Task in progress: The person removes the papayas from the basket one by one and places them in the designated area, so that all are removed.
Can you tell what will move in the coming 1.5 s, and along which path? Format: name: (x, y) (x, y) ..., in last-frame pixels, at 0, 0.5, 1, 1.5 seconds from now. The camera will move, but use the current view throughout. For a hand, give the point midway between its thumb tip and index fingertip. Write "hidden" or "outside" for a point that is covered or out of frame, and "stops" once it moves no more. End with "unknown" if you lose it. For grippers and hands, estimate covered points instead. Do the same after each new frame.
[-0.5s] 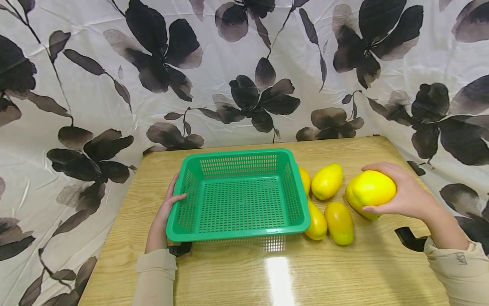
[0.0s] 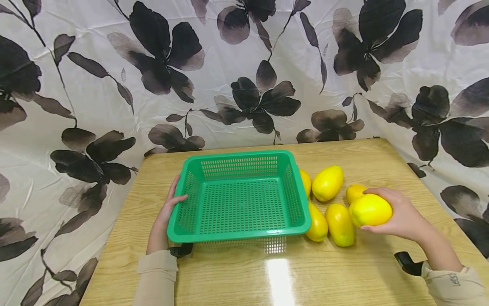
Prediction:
yellow papaya: (371, 210) (365, 225) (360, 232) (359, 232)
right hand: (353, 209) (349, 223) (346, 228) (345, 228)

